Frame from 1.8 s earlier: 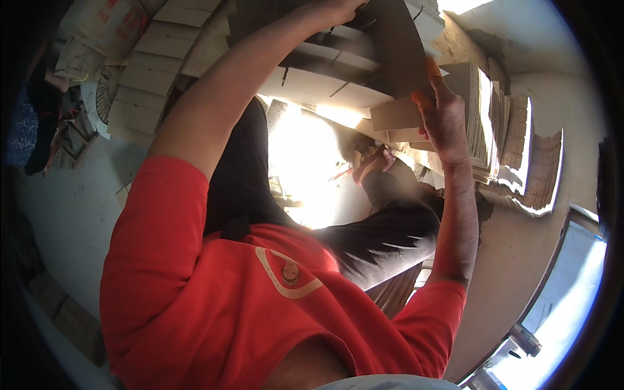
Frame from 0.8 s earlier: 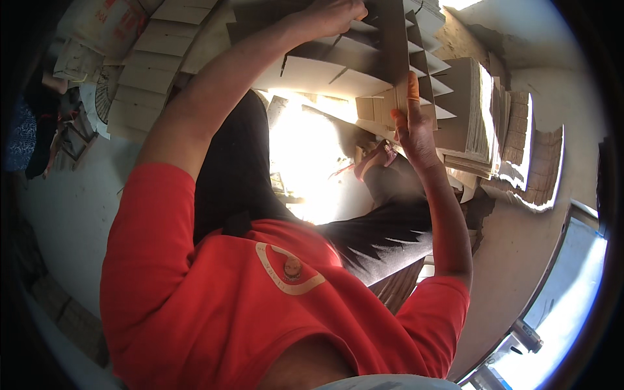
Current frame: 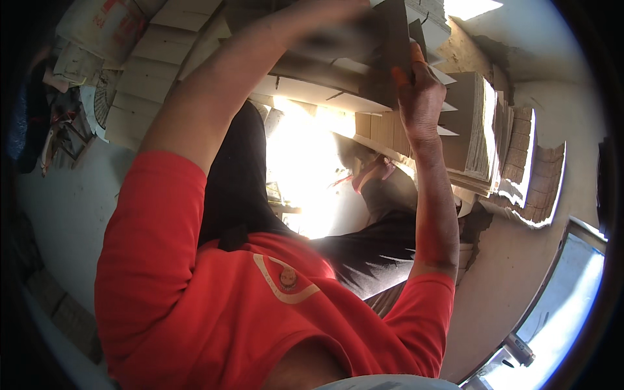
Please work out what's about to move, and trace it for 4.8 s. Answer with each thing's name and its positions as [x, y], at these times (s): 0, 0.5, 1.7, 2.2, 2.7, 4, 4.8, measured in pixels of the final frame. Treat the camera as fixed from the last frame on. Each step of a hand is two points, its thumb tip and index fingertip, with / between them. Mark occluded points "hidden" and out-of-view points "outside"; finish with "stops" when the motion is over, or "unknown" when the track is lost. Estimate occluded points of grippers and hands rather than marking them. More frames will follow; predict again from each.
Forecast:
interlocked cardboard partition grid: [336, 63] [334, 63] [350, 66] [347, 70] [335, 65] [318, 51] [320, 46]
short slotted cardboard divider: [392, 49] [390, 48] [390, 80] [390, 80] [390, 80] hidden hidden
short slotted cardboard divider: [460, 117] [460, 117] [460, 117] [462, 116] [514, 118] [357, 63] [339, 60]
left hand: [348, 12]/[356, 11] [350, 16]/[359, 17] [350, 5]/outside [291, 71]/[301, 47] [303, 81]/[310, 57] [309, 78]/[315, 73] [313, 79]/[319, 72]
right hand: [399, 73]/[412, 47] [404, 67]/[412, 41] [467, 105]/[479, 102] [465, 136]/[474, 142] [514, 139]/[512, 142] [423, 67]/[439, 35] [386, 69]/[396, 28]

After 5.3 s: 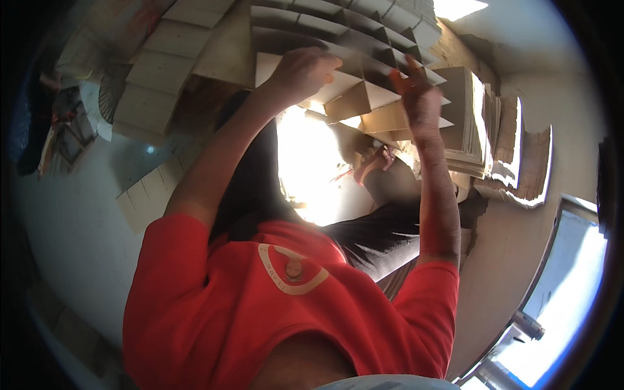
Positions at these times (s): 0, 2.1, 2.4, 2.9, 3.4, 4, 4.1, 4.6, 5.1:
interlocked cardboard partition grid: [351, 54] [301, 44] [299, 45] [323, 50] [343, 50] [350, 57] [347, 56] [335, 71] [340, 90]
short slotted cardboard divider: [453, 107] [347, 33] [345, 32] [329, 30] [305, 32] [306, 59] [310, 57] hidden hidden
left hand: [330, 78]/[337, 65] [290, 66]/[294, 57] [291, 66]/[294, 57] [292, 65]/[295, 56] [292, 65]/[296, 56] [290, 73]/[296, 55] [294, 78]/[303, 51] [310, 58]/[337, 25] [309, 64]/[314, 49]
right hand: [402, 81]/[413, 63] [372, 40]/[392, 13] [372, 41]/[392, 11] [352, 44]/[369, 9] [323, 55]/[323, 22] [311, 87]/[314, 61] [331, 64]/[345, 43] [404, 65]/[416, 23] [568, 262]/[589, 225]

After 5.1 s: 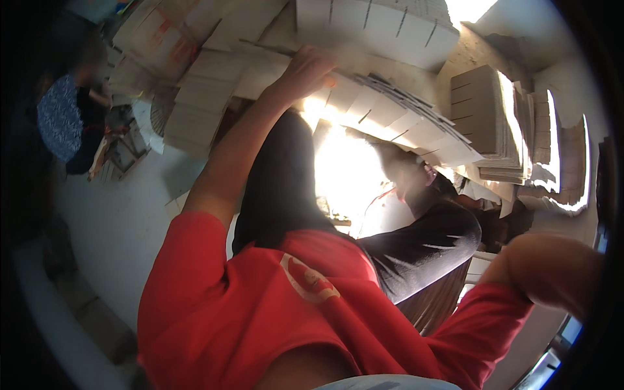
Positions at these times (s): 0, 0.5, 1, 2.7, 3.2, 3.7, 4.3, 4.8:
interlocked cardboard partition grid: [361, 102] [367, 104] [364, 100] [224, 55] stops
left hand: [331, 82]/[334, 68] [332, 85]/[333, 73] [334, 83]/[333, 80] unknown

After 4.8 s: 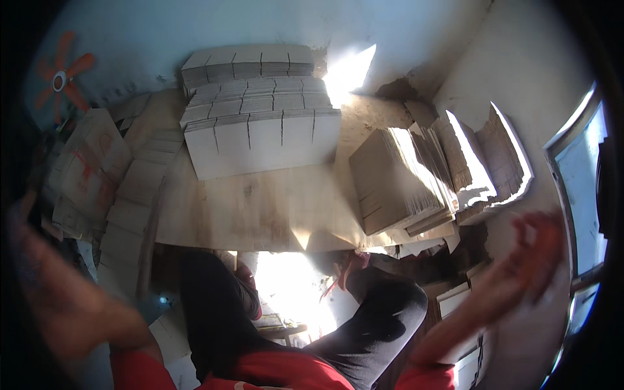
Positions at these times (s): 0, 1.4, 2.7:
short slotted cardboard divider: [378, 181] [396, 144] [366, 139]
long slotted cardboard strip: [263, 144] [273, 145] [266, 176]
left hand: [66, 244]/[55, 203] [303, 127]/[304, 127] [315, 186]/[317, 185]
right hand: [524, 245]/[527, 216] [411, 167]/[419, 158] [381, 171]/[395, 144]

